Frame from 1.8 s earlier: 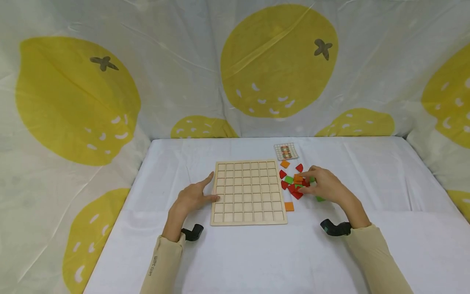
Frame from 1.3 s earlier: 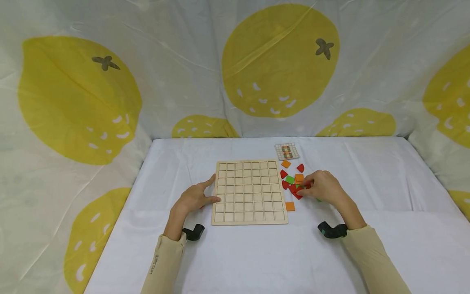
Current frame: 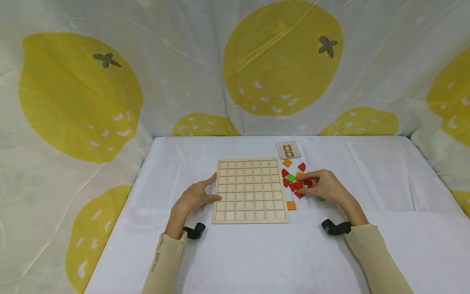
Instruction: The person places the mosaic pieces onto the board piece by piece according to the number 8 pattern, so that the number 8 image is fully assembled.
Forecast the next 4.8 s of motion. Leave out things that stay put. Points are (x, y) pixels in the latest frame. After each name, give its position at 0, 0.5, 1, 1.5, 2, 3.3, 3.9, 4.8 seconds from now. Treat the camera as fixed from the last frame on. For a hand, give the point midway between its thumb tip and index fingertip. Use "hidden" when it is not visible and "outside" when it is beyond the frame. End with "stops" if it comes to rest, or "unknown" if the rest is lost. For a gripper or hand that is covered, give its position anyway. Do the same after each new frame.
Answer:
red quarter-circle tile: (298, 185) (296, 185) (295, 184) (279, 181) (265, 175) (257, 171) stops
right hand: (295, 189) (296, 188) (292, 186) (275, 184) (260, 176) (258, 171) (296, 176) (298, 178)

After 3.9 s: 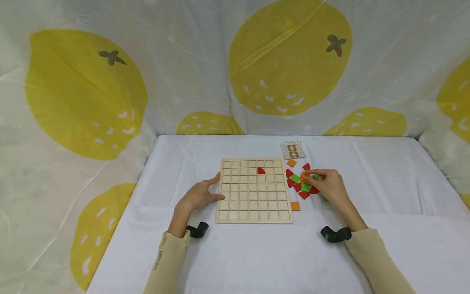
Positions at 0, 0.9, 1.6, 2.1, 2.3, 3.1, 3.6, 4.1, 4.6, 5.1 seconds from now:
orange square tile: (305, 176) (303, 176) (302, 177) (301, 177) (301, 178) (298, 178) (292, 177) (283, 180) (275, 176) (259, 173)
right hand: (300, 177) (302, 178) (300, 179) (299, 179) (299, 179) (296, 179) (290, 180) (281, 182) (272, 178) (256, 173)

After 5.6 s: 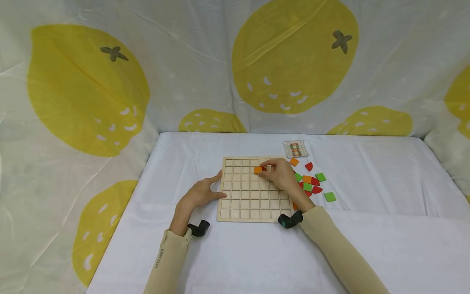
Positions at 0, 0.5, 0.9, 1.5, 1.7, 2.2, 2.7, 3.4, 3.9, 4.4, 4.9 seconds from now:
green square tile: (308, 187) (308, 187) (308, 187) (308, 187) (308, 187) (308, 187) (308, 187) (308, 184) (307, 183) (306, 181) (286, 178)
right hand: (254, 170) (251, 169) (251, 169) (272, 172) (282, 174) (299, 178) (302, 181) (305, 185) (305, 184) (305, 183) (284, 180)

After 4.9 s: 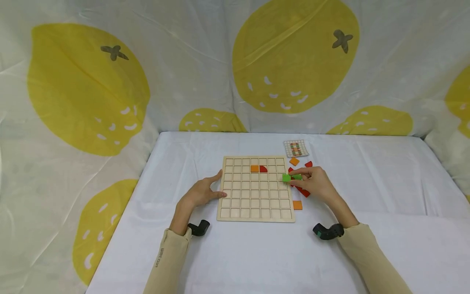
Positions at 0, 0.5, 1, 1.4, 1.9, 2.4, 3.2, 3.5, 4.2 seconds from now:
green square tile: (286, 178) (268, 177) (264, 176) stops
right hand: (285, 180) (265, 178) (262, 178) (261, 177) (262, 177) (280, 177) (301, 177) (304, 177) (309, 177)

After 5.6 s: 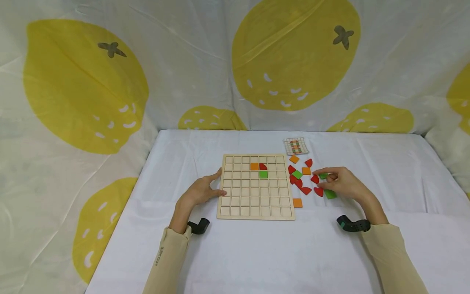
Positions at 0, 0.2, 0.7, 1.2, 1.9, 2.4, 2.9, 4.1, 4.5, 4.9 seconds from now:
red quarter-circle tile: (315, 179) (314, 180) (312, 177) (311, 179) (284, 182) (267, 183) (265, 183) stops
right hand: (312, 181) (311, 182) (308, 179) (307, 181) (280, 185) (262, 185) (261, 184) (297, 170) (306, 172) (303, 172)

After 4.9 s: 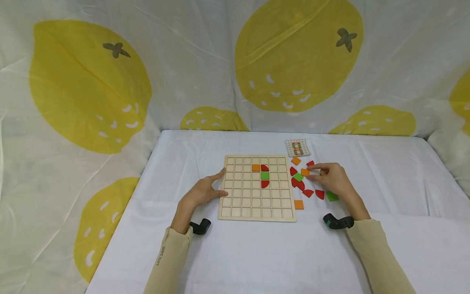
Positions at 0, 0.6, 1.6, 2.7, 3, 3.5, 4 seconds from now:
orange square tile: (305, 172) (289, 172) (259, 184) stops
right hand: (304, 174) (287, 175) (256, 185) (254, 185) (253, 185) (265, 178) (289, 173)

